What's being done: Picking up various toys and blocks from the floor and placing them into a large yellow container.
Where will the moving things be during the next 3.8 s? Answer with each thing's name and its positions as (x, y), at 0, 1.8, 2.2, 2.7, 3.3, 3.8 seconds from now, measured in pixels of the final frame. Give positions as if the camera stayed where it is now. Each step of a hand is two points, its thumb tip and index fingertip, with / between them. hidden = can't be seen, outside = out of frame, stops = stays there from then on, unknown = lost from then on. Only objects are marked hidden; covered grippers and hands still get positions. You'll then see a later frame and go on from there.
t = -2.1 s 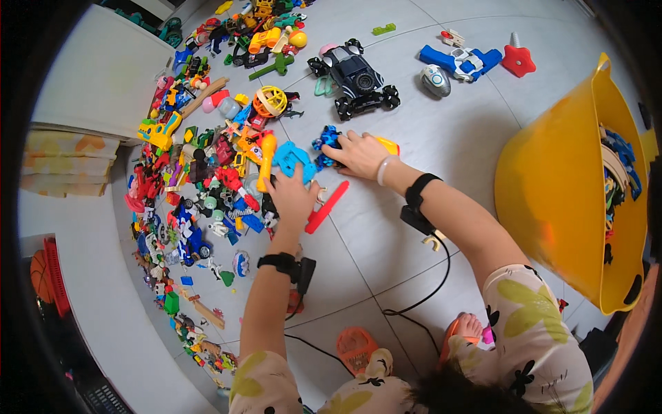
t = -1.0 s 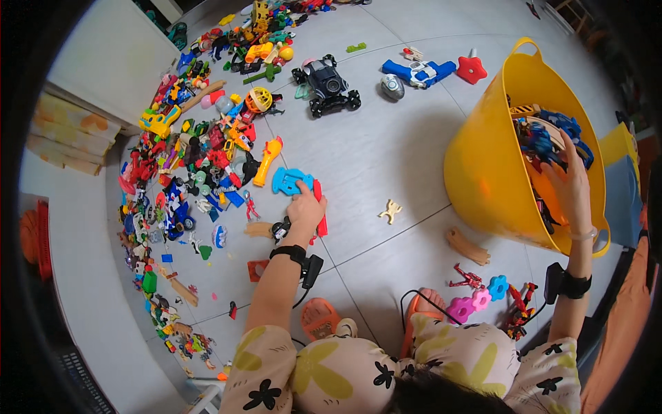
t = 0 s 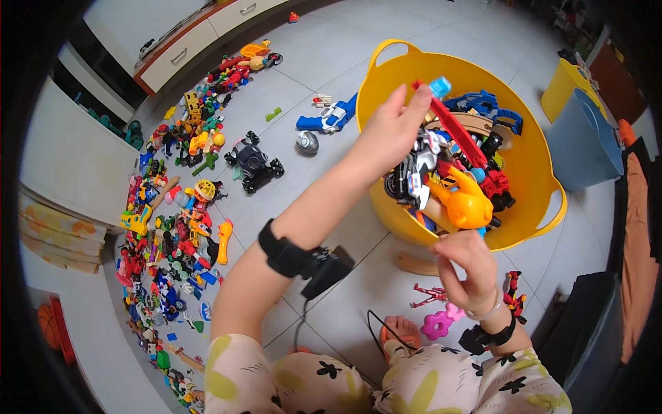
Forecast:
bunch of toy dinosaurs: hidden (179, 379) (180, 375) (186, 351) (199, 340) (204, 345)
left hand: (420, 92)/(417, 106) (192, 380)/(178, 386) (187, 371)/(177, 374) (192, 352)/(183, 351) (200, 344)/(200, 338) (204, 349)/(206, 341)
right hand: (438, 262)/(434, 249) (327, 279)/(335, 279) (272, 315)/(279, 316) (223, 340)/(230, 334) (180, 305)/(159, 298) (172, 297)/(165, 285)

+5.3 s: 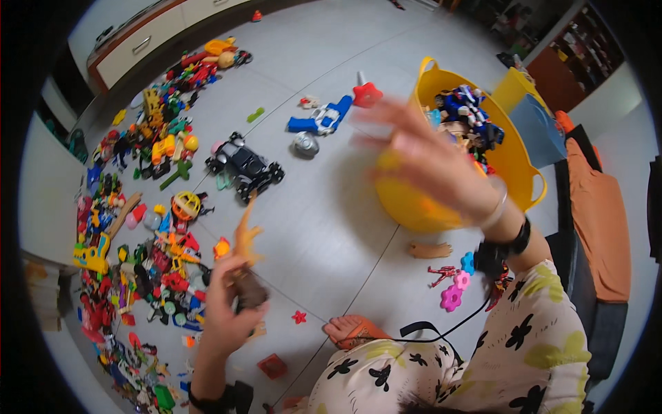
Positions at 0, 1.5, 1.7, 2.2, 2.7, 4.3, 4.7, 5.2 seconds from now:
black toy monster truck: (244, 167) (239, 163) (238, 163) (415, 97) (507, 168) stops
red star stacking base with white pole: (366, 94) (366, 94) (366, 94) (366, 94) (366, 94) (318, 210) (330, 258) (328, 261)
left hand: (262, 307)/(243, 263) (258, 346)/(235, 323) (274, 376)/(250, 358) (250, 331)/(230, 307) (270, 284)/(256, 257) (268, 226)/(252, 212) (332, 260)/(328, 252) (329, 269)/(324, 260)
right hand: (396, 141)/(369, 101) (238, 186)/(250, 141) (237, 185)/(253, 157) (436, 130)/(457, 82) (469, 131)/(499, 96) (328, 222)/(325, 209) (357, 286)/(348, 277) (443, 283)/(440, 272)

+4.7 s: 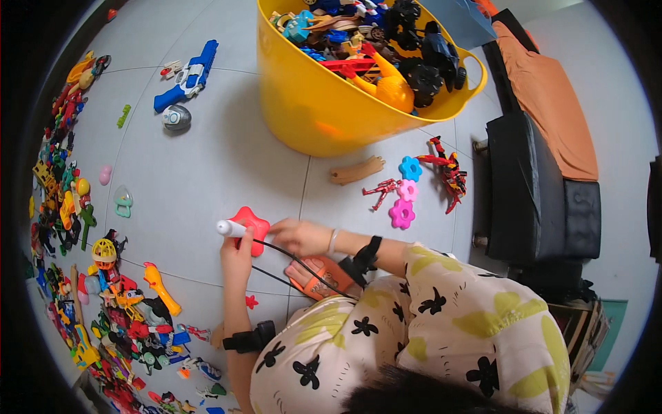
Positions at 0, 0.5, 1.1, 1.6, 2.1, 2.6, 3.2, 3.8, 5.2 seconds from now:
light pink flower ring: (407, 189) (411, 192) (407, 191) (409, 159) (334, 202) (264, 234) (241, 242) stops
blue flower ring: (410, 168) (410, 168) (410, 168) (403, 171) (314, 211) (248, 237) (252, 225) stops
magenta flower ring: (401, 213) (401, 213) (401, 213) (401, 213) (401, 213) (403, 211) (406, 208) (221, 276) (238, 245)
red and silver action figure: (192, 337) (192, 337) (192, 337) (192, 337) (192, 337) (192, 337) (192, 337) (192, 337) (229, 334)
slim red action figure: (382, 191) (377, 197) (358, 208) (358, 208) (358, 208) (358, 208) (358, 208) (358, 208) hidden
left hand: (249, 231)/(243, 223) (252, 241)/(244, 231) (244, 252)/(231, 236) (231, 258)/(219, 246) (231, 257)/(217, 247) (246, 254)/(228, 241) (205, 332)/(192, 320) (234, 343)/(220, 334) (238, 335)/(219, 334)
right hand: (290, 244)/(276, 240) (387, 200)/(379, 188) (399, 190)/(422, 182) (397, 163)/(415, 154) (328, 238)/(312, 189) (286, 274)/(231, 225) (400, 216)/(406, 192) (252, 269)/(201, 248) (205, 328)/(216, 341)

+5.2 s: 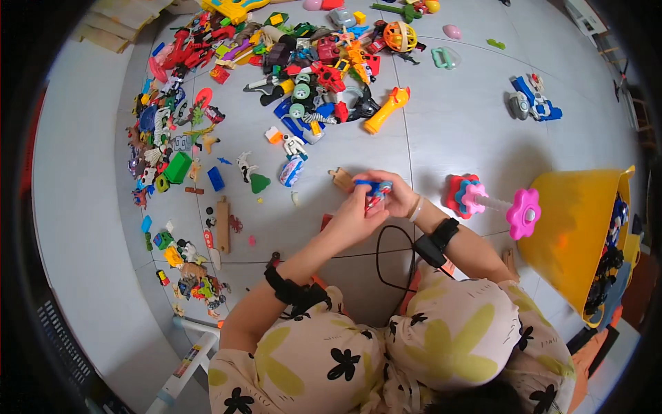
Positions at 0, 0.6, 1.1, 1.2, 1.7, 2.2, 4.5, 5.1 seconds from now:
red and silver action figure: (375, 197) (365, 210) (376, 194) (389, 189) (386, 175) (401, 172) hidden hidden
short curved wooden track: (342, 179) (338, 182) (358, 173) (363, 171) (363, 163) (382, 148) hidden (615, 268)
white figure and small blue-white toy car: (294, 161) (285, 149) (317, 176) (335, 181) (353, 177) (372, 168) (617, 234) (617, 234)
left hand: (385, 209)/(372, 185) (306, 156)/(288, 137) (332, 168)/(314, 153) (345, 171)/(327, 154) (374, 185)/(342, 158) (390, 184)/(368, 138) (302, 149)/(298, 132) (304, 159)/(302, 141)
right hand: (371, 167)/(354, 181) (346, 199)/(355, 178) (358, 182)/(357, 185) (367, 174)/(361, 184) (376, 158)/(350, 167) (391, 152)/(364, 151) (628, 247)/(631, 238) (498, 280)/(510, 267)

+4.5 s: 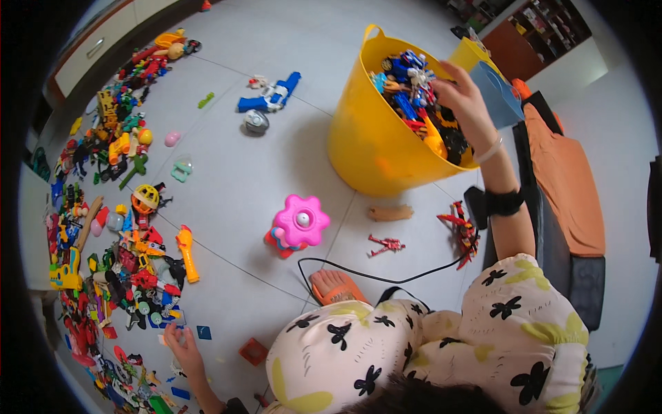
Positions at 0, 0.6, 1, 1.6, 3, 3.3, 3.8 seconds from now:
long curved wooden track: (390, 213) (388, 213) (409, 209) (415, 216) stops
slim red action figure: (387, 245) (387, 245) (387, 245) (449, 257) (444, 249) stops
large red and black robot figure: (462, 232) (462, 232) (462, 232) (462, 232) (532, 162) (461, 59) (424, 50)
left hand: (185, 331)/(173, 323) (192, 334)/(180, 326) (196, 329)/(185, 321) (201, 328)/(190, 321) (187, 319)/(179, 313) (194, 329)/(180, 319) (199, 340)/(185, 331)
right hand: (434, 82)/(431, 70) (401, 224)/(397, 205) (394, 237)/(398, 219) (445, 268)/(452, 263) (534, 171)/(542, 170) (467, 72)/(472, 56) (334, 64)/(311, 33)

